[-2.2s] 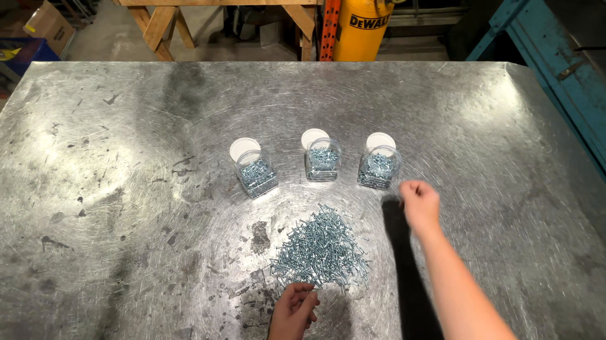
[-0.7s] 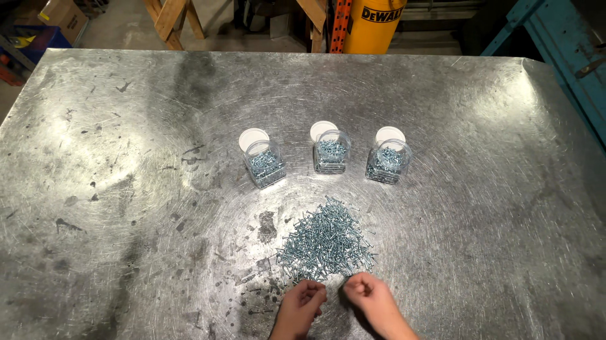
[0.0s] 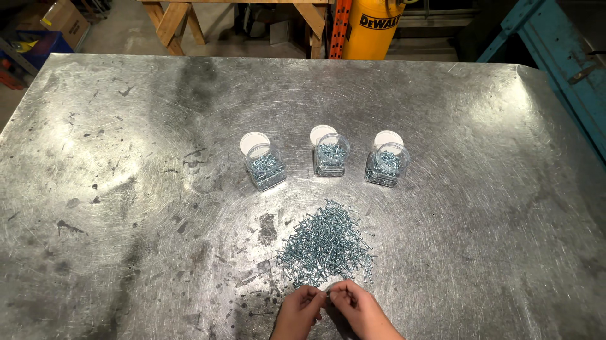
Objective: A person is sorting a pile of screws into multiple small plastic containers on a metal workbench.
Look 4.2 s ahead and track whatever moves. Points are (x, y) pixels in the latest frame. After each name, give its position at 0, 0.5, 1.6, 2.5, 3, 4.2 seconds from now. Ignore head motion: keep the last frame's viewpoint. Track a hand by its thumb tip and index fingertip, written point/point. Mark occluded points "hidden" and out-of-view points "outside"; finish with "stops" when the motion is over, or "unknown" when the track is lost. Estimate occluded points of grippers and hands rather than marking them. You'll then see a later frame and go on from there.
small silver screw: (327, 292) (329, 295) (262, 171) hidden hidden hidden
left hand: (325, 295)/(324, 301) (326, 297)/(326, 303) (262, 169)/(262, 171) (292, 288)/(296, 289) (314, 292)/(313, 291) (319, 291)/(317, 291)
right hand: (329, 298)/(328, 298) (331, 295)/(332, 303) (333, 306)/(329, 305) (323, 289)/(324, 283) (323, 296)/(328, 296) (327, 291)/(328, 299)

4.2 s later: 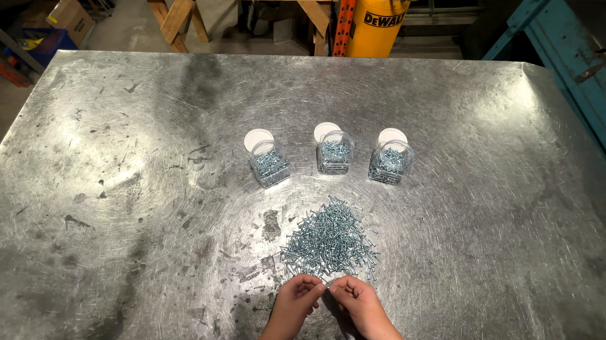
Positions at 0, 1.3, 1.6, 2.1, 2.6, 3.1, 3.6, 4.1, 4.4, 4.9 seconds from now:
small silver screw: (327, 286) (331, 145) hidden hidden hidden hidden hidden hidden hidden hidden
small silver screw: hidden hidden hidden hidden (351, 252) (340, 283) (339, 290) (340, 289) (342, 288) (345, 285)
left hand: (323, 287)/(321, 288) (329, 143)/(329, 151) (306, 180)/(310, 186) (302, 300)/(303, 297) (305, 288)/(309, 291) (336, 283)/(336, 283) (333, 289)/(336, 285) (335, 289)/(337, 286) (338, 290)/(339, 286) (340, 286)/(340, 278)
right hand: (331, 287)/(332, 295) (349, 289)/(343, 289) (352, 287)/(350, 284) (347, 258)/(350, 252) (352, 256)/(351, 259) (345, 291)/(341, 288) (343, 290)/(341, 298) (343, 291)/(342, 294) (347, 289)/(345, 294) (352, 283)/(350, 289)

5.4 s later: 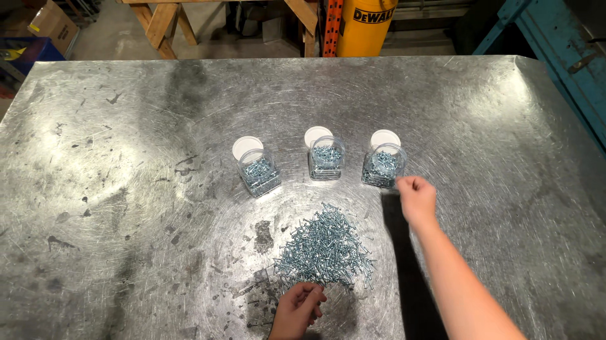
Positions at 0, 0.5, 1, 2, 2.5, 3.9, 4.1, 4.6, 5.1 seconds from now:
small silver screw: hidden hidden (369, 286) (338, 315) (333, 314) (276, 248) (270, 233) (253, 166) hidden
left hand: (320, 290)/(323, 292) (318, 289)/(322, 294) (318, 296)/(323, 301) (331, 316)/(333, 319) (327, 317)/(328, 322) (274, 247)/(277, 246) (270, 234)/(274, 236) (251, 170)/(251, 168) (279, 250)/(281, 250)
right hand: (397, 181)/(404, 194) (397, 216)/(393, 215) (369, 289)/(377, 290) (342, 315)/(345, 325) (339, 316)/(334, 319) (347, 296)/(341, 306) (346, 294)/(341, 305) (350, 295)/(346, 304) (362, 285)/(364, 280)

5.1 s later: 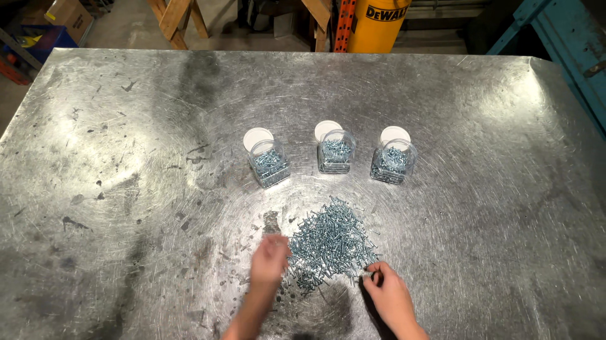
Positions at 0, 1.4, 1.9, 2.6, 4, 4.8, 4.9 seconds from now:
small silver screw: (365, 273) (339, 281) (340, 279) (364, 199) hidden hidden hidden
left hand: (286, 239)/(288, 240) (340, 285)/(339, 282) (339, 284)/(339, 277) (326, 277)/(324, 270) (294, 278)/(299, 270) (305, 274)/(306, 278) (314, 281)/(315, 284)
right hand: (366, 279)/(368, 274) (344, 280)/(345, 289) (344, 281)/(345, 289) (363, 201)/(367, 214) (345, 296)/(342, 287) (341, 296)/(336, 292) (335, 292)/(330, 289)

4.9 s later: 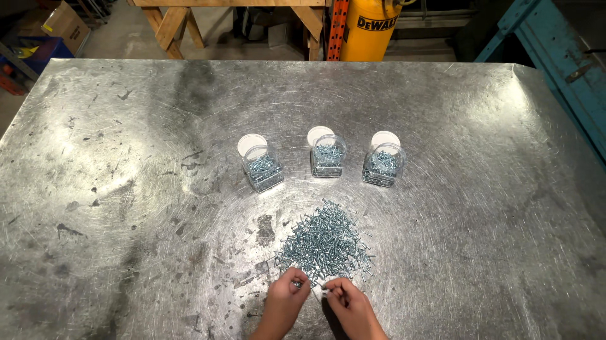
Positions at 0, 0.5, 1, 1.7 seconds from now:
small silver screw: (297, 283) (319, 288) (322, 283) (380, 212)
left hand: (309, 284)/(310, 287) (317, 291)/(318, 290) (320, 289)/(321, 285) (314, 283)/(317, 281)
right hand: (329, 295)/(324, 292) (322, 291)/(321, 288) (328, 287)/(326, 285) (385, 213)/(379, 216)

